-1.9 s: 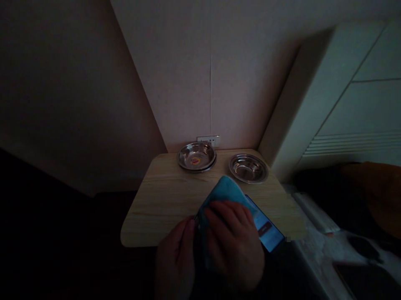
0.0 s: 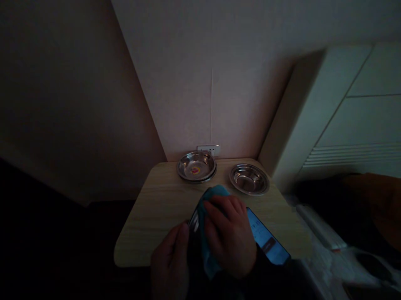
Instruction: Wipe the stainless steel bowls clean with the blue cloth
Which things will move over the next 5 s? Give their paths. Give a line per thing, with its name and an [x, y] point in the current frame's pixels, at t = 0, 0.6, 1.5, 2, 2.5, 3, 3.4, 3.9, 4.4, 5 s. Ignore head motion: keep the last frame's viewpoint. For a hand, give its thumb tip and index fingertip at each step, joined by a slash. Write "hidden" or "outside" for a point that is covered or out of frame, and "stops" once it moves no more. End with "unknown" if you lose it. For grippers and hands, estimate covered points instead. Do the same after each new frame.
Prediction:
stainless steel bowl: [197, 229] [202, 225] [195, 231] [186, 226] [191, 228] [195, 224] [194, 223] [185, 238] [196, 226] [202, 241]
blue cloth: [212, 221] [218, 228] [211, 226] [210, 197] [208, 207] [209, 218] [206, 218] [210, 198] [231, 230] [225, 211]
left hand: [188, 224]/[193, 232] [188, 219]/[192, 234] [182, 227]/[188, 231] [181, 215]/[186, 221] [179, 218]/[184, 221] [183, 218]/[189, 223] [180, 218]/[186, 223] [179, 220]/[185, 224] [169, 215]/[176, 225] [185, 231]/[189, 228]
right hand: [208, 219]/[199, 208] [219, 210]/[211, 202] [210, 219]/[201, 209] [198, 216]/[189, 205] [199, 212]/[190, 204] [208, 202]/[199, 194] [203, 206]/[193, 198] [195, 222]/[184, 213] [230, 202]/[220, 199] [221, 230]/[210, 218]

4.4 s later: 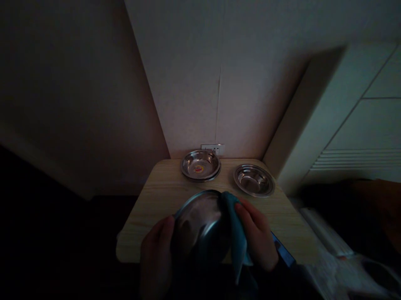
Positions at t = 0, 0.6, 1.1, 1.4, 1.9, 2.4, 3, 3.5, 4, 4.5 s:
stainless steel bowl: [200, 227] [206, 242] [207, 238] [203, 235] [193, 245] [196, 240] [204, 237] [203, 234] [197, 236] [194, 243]
blue cloth: [237, 233] [232, 213] [226, 237] [221, 232] [220, 209] [217, 226] [224, 235] [222, 235] [215, 223] [212, 227]
left hand: [173, 214]/[180, 224] [190, 231]/[192, 228] [189, 236]/[191, 232] [185, 235]/[188, 235] [184, 233]/[191, 242] [182, 235]/[186, 245] [184, 241]/[186, 236] [183, 242]/[187, 234] [185, 230]/[189, 237] [182, 236]/[187, 244]
right hand: [236, 204]/[226, 200] [227, 233]/[216, 219] [224, 221]/[213, 209] [216, 219]/[205, 209] [209, 226]/[199, 214] [210, 222]/[199, 214] [224, 211]/[216, 201] [224, 220]/[215, 208] [213, 238]/[203, 226] [214, 223]/[204, 211]

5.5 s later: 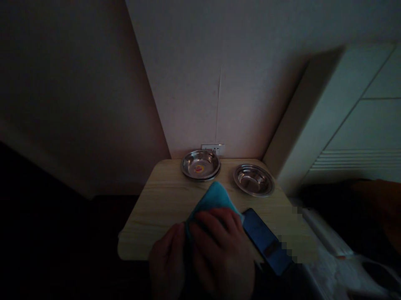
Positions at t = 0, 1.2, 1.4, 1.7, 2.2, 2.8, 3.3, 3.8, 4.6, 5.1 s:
stainless steel bowl: [189, 243] [218, 222] [216, 227] [208, 232] [191, 242] [192, 236] [191, 228] [190, 230] [198, 228] [199, 223]
blue cloth: [214, 207] [232, 236] [229, 232] [224, 230] [216, 205] [207, 218] [208, 220] [211, 211] [218, 210] [224, 230]
left hand: [184, 226]/[191, 236] [215, 236]/[220, 241] [205, 232]/[210, 243] [193, 232]/[199, 248] [182, 227]/[190, 242] [178, 226]/[187, 238] [176, 224]/[184, 233] [175, 227]/[183, 240] [181, 230]/[188, 248] [177, 230]/[186, 244]
right hand: [200, 230]/[193, 220] [238, 230]/[236, 209] [230, 235]/[223, 218] [223, 224]/[212, 211] [206, 225]/[197, 212] [205, 222]/[195, 209] [204, 226]/[194, 212] [208, 228]/[198, 216] [216, 227]/[205, 218] [226, 206]/[216, 200]

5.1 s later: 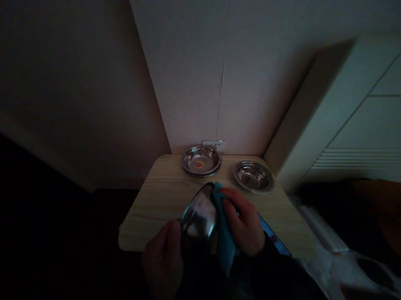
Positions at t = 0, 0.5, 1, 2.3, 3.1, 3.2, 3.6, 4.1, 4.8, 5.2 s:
stainless steel bowl: [199, 217] [201, 218] [199, 227] [204, 217] [201, 225] [197, 227] [202, 218] [198, 215] [191, 215] [196, 224]
blue cloth: [224, 225] [223, 208] [222, 201] [222, 206] [216, 218] [213, 211] [225, 232] [218, 223] [212, 216] [213, 236]
left hand: [177, 223]/[186, 237] [179, 225]/[187, 239] [184, 221]/[192, 238] [188, 223]/[197, 244] [186, 217]/[196, 233] [186, 218]/[194, 236] [179, 224]/[184, 230] [175, 225]/[184, 223] [170, 220]/[170, 218] [170, 241]/[172, 234]
right hand: [226, 201]/[217, 195] [218, 223]/[207, 216] [210, 226]/[199, 216] [216, 239]/[205, 230] [210, 221]/[199, 212] [210, 223]/[199, 212] [228, 207]/[220, 197] [224, 225]/[215, 214] [209, 247]/[199, 239] [212, 226]/[202, 216]

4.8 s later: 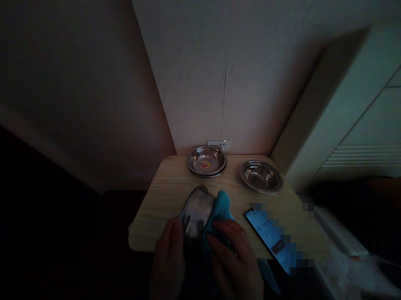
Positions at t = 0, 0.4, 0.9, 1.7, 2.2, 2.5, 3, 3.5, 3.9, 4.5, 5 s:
stainless steel bowl: [197, 217] [203, 226] [202, 221] [205, 227] [201, 237] [199, 242] [198, 233] [202, 230] [206, 227] [210, 229] [209, 227]
blue cloth: [219, 218] [221, 238] [229, 214] [226, 234] [230, 209] [226, 207] [223, 216] [241, 229] [237, 231] [226, 223] [227, 240]
left hand: [177, 222]/[177, 220] [178, 243]/[180, 236] [184, 240]/[185, 236] [185, 244]/[186, 238] [189, 243]/[190, 240] [189, 234]/[196, 240] [183, 241]/[184, 236] unknown
right hand: [217, 249]/[206, 241] [220, 229]/[209, 218] [220, 234]/[208, 229] [219, 211]/[208, 203] [212, 225]/[201, 213] [208, 226]/[198, 216] [207, 221]/[200, 210] [233, 195]/[225, 195] [234, 201]/[225, 195] [223, 219]/[215, 211] [226, 223]/[223, 214]

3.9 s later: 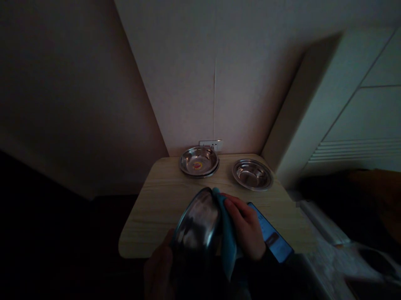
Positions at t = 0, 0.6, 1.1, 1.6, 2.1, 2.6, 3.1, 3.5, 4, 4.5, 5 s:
stainless steel bowl: [197, 228] [203, 230] [201, 228] [197, 230] [198, 237] [198, 233] [185, 240] [192, 235] [202, 228] [194, 242] [203, 225]
blue cloth: [227, 231] [217, 224] [218, 241] [224, 218] [214, 228] [222, 201] [213, 204] [216, 201] [215, 225] [224, 206] [218, 232]
left hand: [166, 244]/[179, 234] [187, 237]/[190, 230] [190, 236]/[194, 234] [179, 238]/[188, 247] [180, 238]/[189, 245] [183, 231]/[192, 240] [180, 224]/[187, 228] [181, 226]/[190, 236] [186, 228]/[193, 245] [184, 232]/[192, 247] [185, 233]/[191, 250]
right hand: [225, 200]/[217, 195] [214, 219]/[205, 212] [217, 223]/[214, 215] [210, 231]/[202, 227] [207, 222]/[198, 216] [204, 223]/[194, 217] [199, 219]/[190, 213] [201, 217]/[191, 211] [211, 214]/[201, 208] [206, 222]/[196, 218] [211, 213]/[201, 207]

